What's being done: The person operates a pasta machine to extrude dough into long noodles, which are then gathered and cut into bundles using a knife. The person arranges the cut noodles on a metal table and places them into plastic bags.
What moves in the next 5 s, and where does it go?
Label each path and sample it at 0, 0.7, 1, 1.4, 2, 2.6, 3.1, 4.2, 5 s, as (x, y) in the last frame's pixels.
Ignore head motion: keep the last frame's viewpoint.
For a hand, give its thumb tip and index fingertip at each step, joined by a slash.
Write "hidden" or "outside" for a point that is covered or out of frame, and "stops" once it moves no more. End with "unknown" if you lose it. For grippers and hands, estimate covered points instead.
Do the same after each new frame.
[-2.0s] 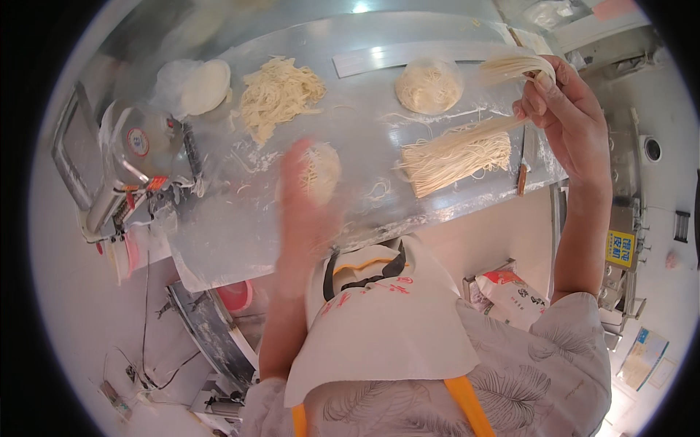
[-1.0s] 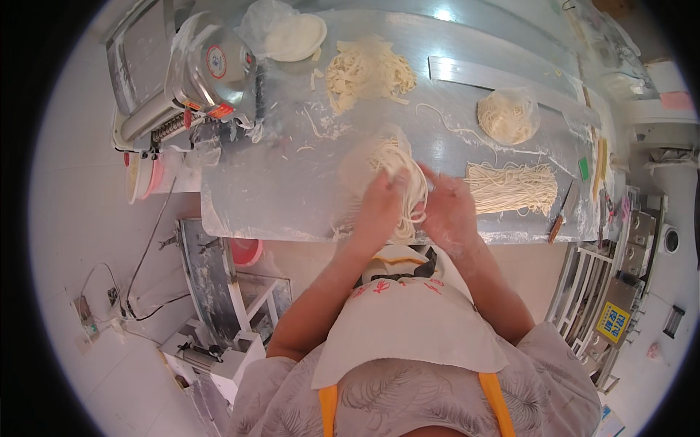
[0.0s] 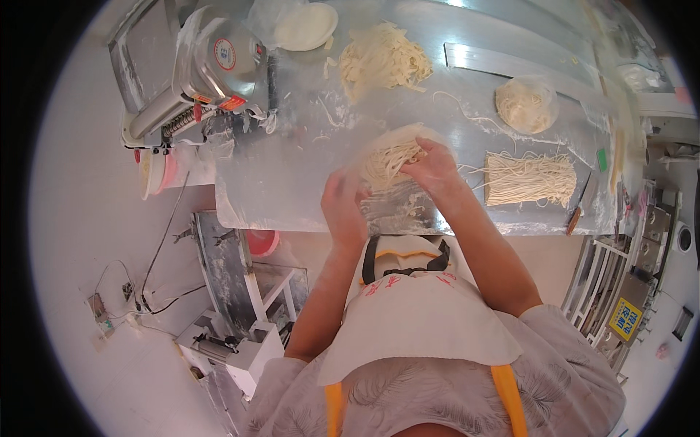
small bundle of thin noodles: (394, 158) (388, 152) (343, 111) (322, 100) stops
clear plastic bag with noodles: (389, 162) (386, 153) (338, 109) (320, 100) stops
small clear plastic bag: hidden hidden hidden hidden hidden (104, 153) (167, 201) (399, 150) (393, 142)
left hand: (354, 174)/(356, 171) (341, 155)/(344, 155) (272, 87)/(277, 84) (303, 167)/(295, 152) (168, 187)/(166, 185) (103, 174)/(102, 169) (164, 261)/(166, 246) (348, 139)/(346, 136) (485, 220)/(482, 215)
right hand: (409, 142)/(401, 140) (430, 121)/(435, 136) (375, 67)/(375, 80) (376, 132)/(382, 123) (345, 191)/(348, 196) (283, 208)/(287, 210) (192, 218)/(206, 163) (453, 143)/(449, 141) (511, 192)/(511, 165)

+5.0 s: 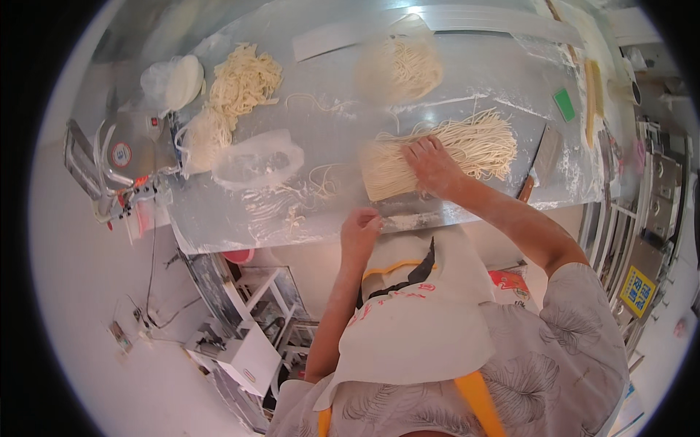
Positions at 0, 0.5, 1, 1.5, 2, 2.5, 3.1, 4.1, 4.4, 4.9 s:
small clear plastic bag: (258, 161) (258, 161) (258, 161) (258, 161) (258, 161) (258, 161) (258, 161) (252, 163) (262, 167) (273, 161)
bundle of thin noodles: hidden (434, 145) (432, 144) (523, 109) (583, 25) (435, 157) (409, 168) (264, 195) (272, 159) (277, 151)
left hand: (376, 220)/(376, 214) (367, 238)/(370, 231) (366, 236)/(370, 231) (361, 235)/(360, 229) (545, 153)/(518, 106) (392, 149)/(458, 133) (425, 168)/(408, 134) (238, 174)/(239, 165) (240, 204)/(243, 196) (253, 195)/(257, 196)
right hand: (418, 178)/(406, 147) (429, 166)/(423, 139) (450, 161)/(441, 137) (549, 121)/(537, 89) (642, 60)/outside (475, 166)/(450, 127) (441, 138)/(390, 136) (261, 178)/(250, 183) (275, 148)/(267, 143) (274, 144)/(282, 142)

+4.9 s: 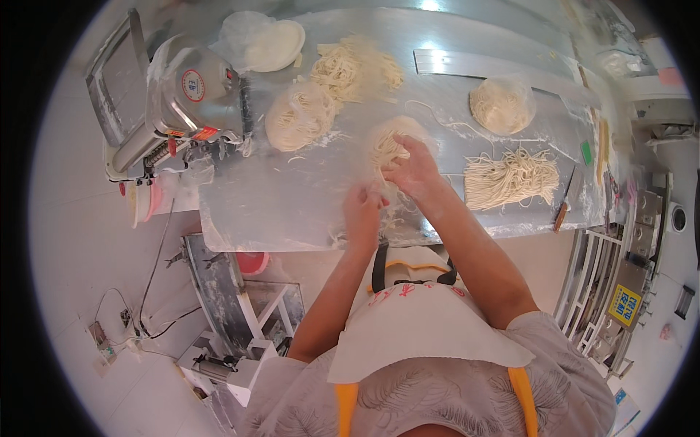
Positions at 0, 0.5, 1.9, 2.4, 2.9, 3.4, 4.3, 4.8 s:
small clear plastic bag: (396, 155) (380, 158) stops
left hand: (370, 185)/(372, 188) (341, 183)/(339, 180) (429, 187)/(428, 181) (502, 189)/(505, 179) (401, 254)/(399, 245) (294, 241)/(296, 240) (168, 201)/(172, 202) (186, 199)/(182, 192)
right hand: (400, 140)/(394, 141) (435, 197)/(429, 190) (538, 183)/(540, 166) (519, 194)/(513, 168) (507, 185)/(510, 173) (375, 219)/(373, 209) (251, 231)/(254, 226) (239, 232)/(242, 228)

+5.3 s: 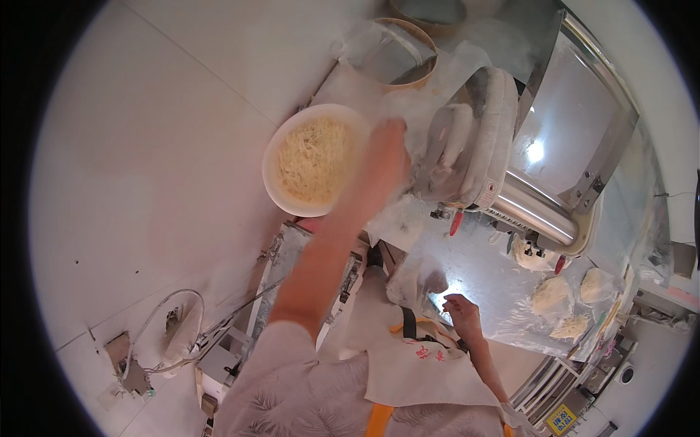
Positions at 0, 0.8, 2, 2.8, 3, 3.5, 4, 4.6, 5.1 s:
large clear plastic bag: (448, 76) (448, 76) (448, 76) (448, 76) (460, 81) outside outside (572, 302) (517, 342)
thin clear plastic bag: (359, 44) (341, 31) (369, 30) (369, 30) (369, 30) hidden hidden hidden hidden
left hand: (397, 149)/(403, 132) (297, 34)/(293, 35) (378, 114)/(375, 113) (409, 51)/(411, 40) (472, 65)/(462, 55) outside outside (540, 338)/(555, 306) (526, 354)/(534, 338)
right hand: (447, 305)/(447, 300) (451, 306)/(451, 300) (453, 314)/(452, 308) (454, 318)/(454, 314) (453, 322)/(453, 319) (449, 322)/(448, 319) (467, 303)/(465, 298) (587, 323)/(585, 298) (510, 346)/(508, 331)

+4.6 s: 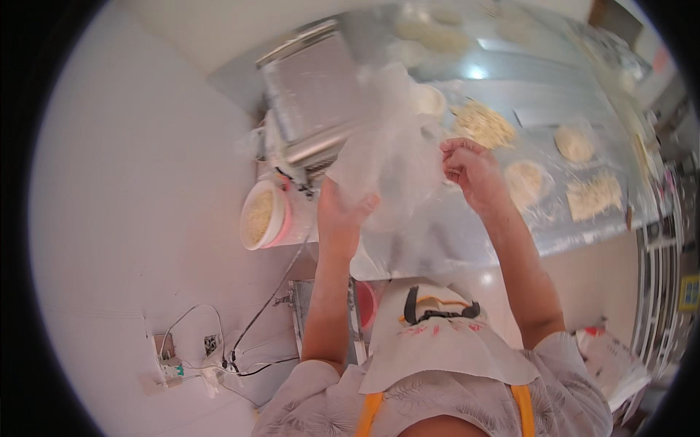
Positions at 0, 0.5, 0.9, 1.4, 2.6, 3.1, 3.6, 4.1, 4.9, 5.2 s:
large clear plastic bag: (388, 153) (482, 241) (522, 202) (519, 181) (509, 201) (538, 192) (565, 204) (440, 59) (422, 79) (416, 86)
thin clear plastic bag: hidden hidden hidden hidden hidden hidden hidden hidden (251, 140) (205, 166)
left hand: (371, 197)/(351, 168) (472, 238)/(471, 219) (470, 202)/(471, 199) (507, 209)/(503, 206) (500, 239)/(487, 233) (521, 218)/(514, 222) (582, 226)/(580, 219) (396, 232)/(395, 222) (234, 154)/(231, 149) (185, 166)/(182, 168)
right hand: (451, 149)/(444, 140) (490, 252)/(480, 242) (571, 203)/(568, 204) (545, 196)/(539, 198) (548, 199)/(547, 188) (576, 178)/(567, 171) (580, 188)/(570, 182) (452, 70)/(459, 60) (476, 208)/(476, 199) (449, 198)/(449, 190)

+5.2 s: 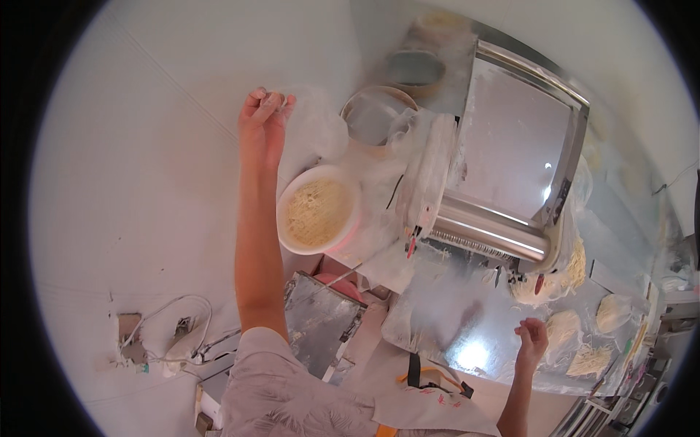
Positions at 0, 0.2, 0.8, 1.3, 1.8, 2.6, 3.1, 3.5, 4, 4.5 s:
thick bundle of thin noodles: (590, 361) (590, 361) (590, 361) (590, 361) (590, 361) (588, 362) (627, 368) (653, 362) (623, 373) (618, 370)
thin clear plastic bag: (312, 126) (330, 170) (542, 379) (585, 370) (578, 367) (595, 356) (587, 353) (617, 370) stops
left hand: (273, 96)/(264, 94) (264, 162)/(251, 131) (507, 369)/(506, 367) (555, 361)/(550, 362) (567, 362)/(559, 366) (591, 351)/(588, 360) (581, 352)/(578, 348) (630, 388)/(640, 364) (625, 362)/(628, 364) (624, 374)/(623, 365)
right hand: (523, 328)/(528, 321) (509, 330)/(513, 318) (569, 362)/(574, 357) (582, 390)/(587, 386) (595, 378)/(607, 363) (584, 372)/(586, 356) (629, 374)/(632, 360) (655, 372)/(661, 356) (619, 385)/(630, 372) (629, 369)/(623, 358)

